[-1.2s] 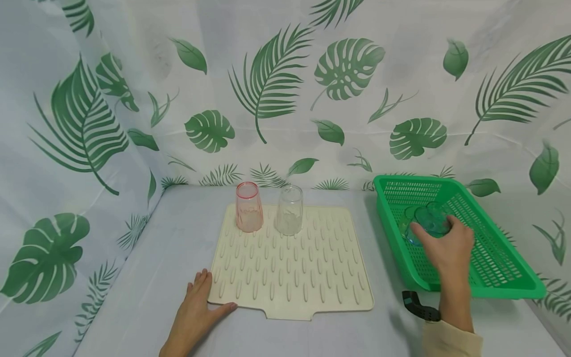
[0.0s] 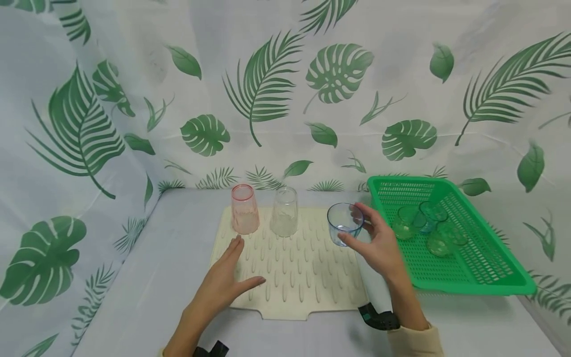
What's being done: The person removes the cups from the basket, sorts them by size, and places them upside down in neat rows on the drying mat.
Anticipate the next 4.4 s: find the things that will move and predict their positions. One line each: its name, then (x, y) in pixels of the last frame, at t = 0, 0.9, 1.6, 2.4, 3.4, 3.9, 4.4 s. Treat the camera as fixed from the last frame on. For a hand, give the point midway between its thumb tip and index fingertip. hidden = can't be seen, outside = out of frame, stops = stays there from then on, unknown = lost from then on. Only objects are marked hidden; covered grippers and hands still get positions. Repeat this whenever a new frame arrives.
small blue-rimmed clear cup: (344, 224) (299, 249) (291, 256) (282, 253) (276, 251) (271, 234) (253, 231)
left hand: (263, 257) (301, 249) (302, 254) (290, 251) (280, 262) (236, 270) (228, 285)
right hand: (357, 219) (311, 246) (302, 253) (294, 263) (291, 238) (282, 226) (260, 225)

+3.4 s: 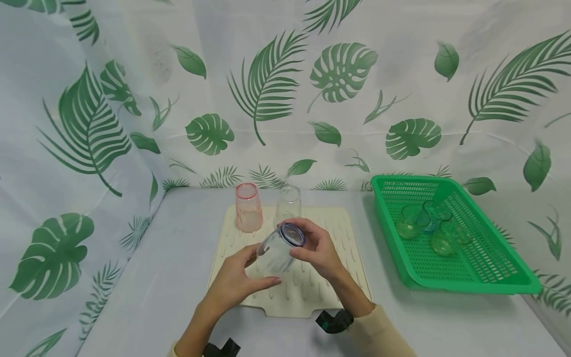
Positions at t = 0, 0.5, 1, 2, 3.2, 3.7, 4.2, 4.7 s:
small blue-rimmed clear cup: (280, 249) (275, 232) (257, 229) (245, 238) stops
left hand: (284, 260) (240, 268) (232, 282) unknown
right hand: (295, 236) (286, 224) (264, 223) (252, 229) (276, 219) (319, 212) (372, 209) (424, 207)

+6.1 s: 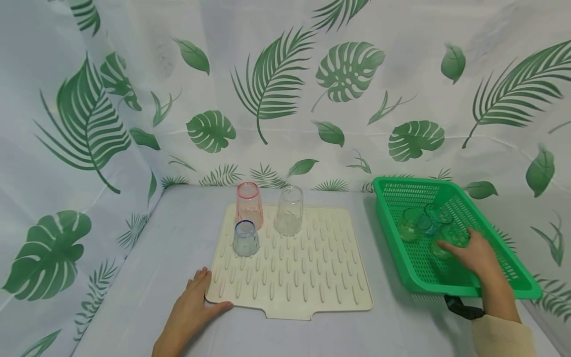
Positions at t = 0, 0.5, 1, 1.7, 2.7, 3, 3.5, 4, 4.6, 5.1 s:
small yellow-green clear cup: (448, 243) (444, 244) (444, 247) (440, 216) (378, 230) (365, 231) (342, 237) (319, 252) (314, 261) (310, 257)
right hand: (466, 233) (463, 239) (462, 237) (460, 212) (390, 224) (376, 227) (353, 234) (330, 249) (325, 257) (318, 259)

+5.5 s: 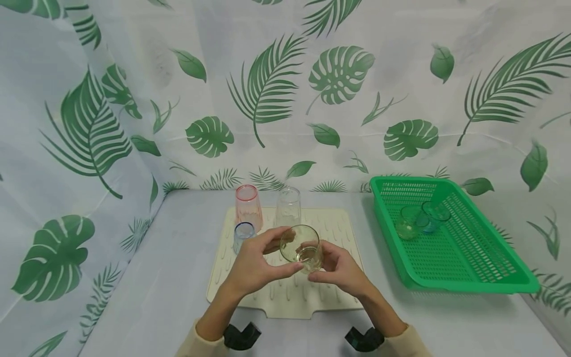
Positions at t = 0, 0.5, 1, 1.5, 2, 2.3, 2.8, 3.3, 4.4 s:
small yellow-green clear cup: (302, 249) (311, 245) (312, 243) (298, 237) (289, 244) stops
left hand: (307, 246) (303, 256) (273, 265) (246, 273) (238, 285) stops
right hand: (314, 259) (330, 237) (324, 228) (306, 228) (297, 232) (294, 235) (295, 237) (301, 228) (388, 194)

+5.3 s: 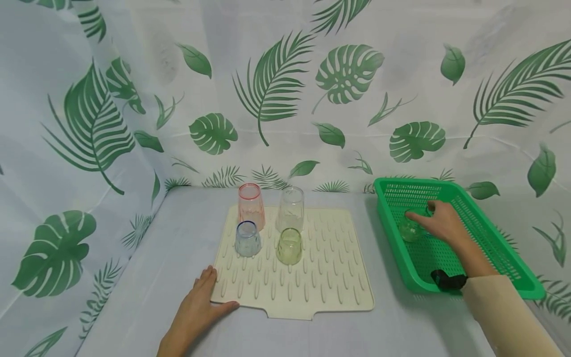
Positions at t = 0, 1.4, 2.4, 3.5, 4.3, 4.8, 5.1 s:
small yellow-green clear cup: (412, 225) (408, 219) (408, 195) (350, 233) (328, 245) (315, 254) (312, 256)
right hand: (427, 208) (422, 212) (421, 186) (362, 229) (340, 242) (327, 251) (322, 254)

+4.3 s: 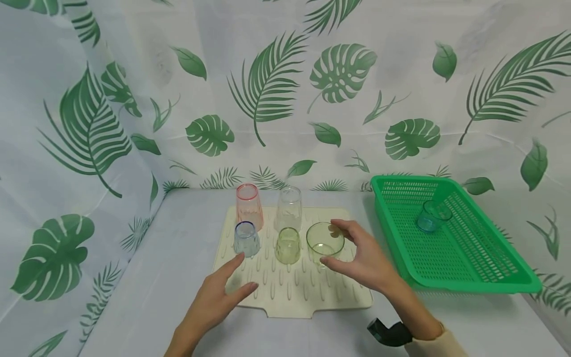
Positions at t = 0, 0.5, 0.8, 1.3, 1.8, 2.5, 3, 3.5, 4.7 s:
small yellow-green clear cup: (325, 243) (312, 252) (309, 254) (305, 259) (302, 257) (298, 258) (304, 259) (299, 258) (263, 251)
left hand: (260, 266) (298, 261) (309, 258) (313, 257) (311, 256) (304, 256) (302, 268) (306, 271) (236, 279)
right hand: (337, 240) (324, 249) (319, 252) (316, 258) (313, 256) (310, 268) (324, 251) (317, 244) (270, 246)

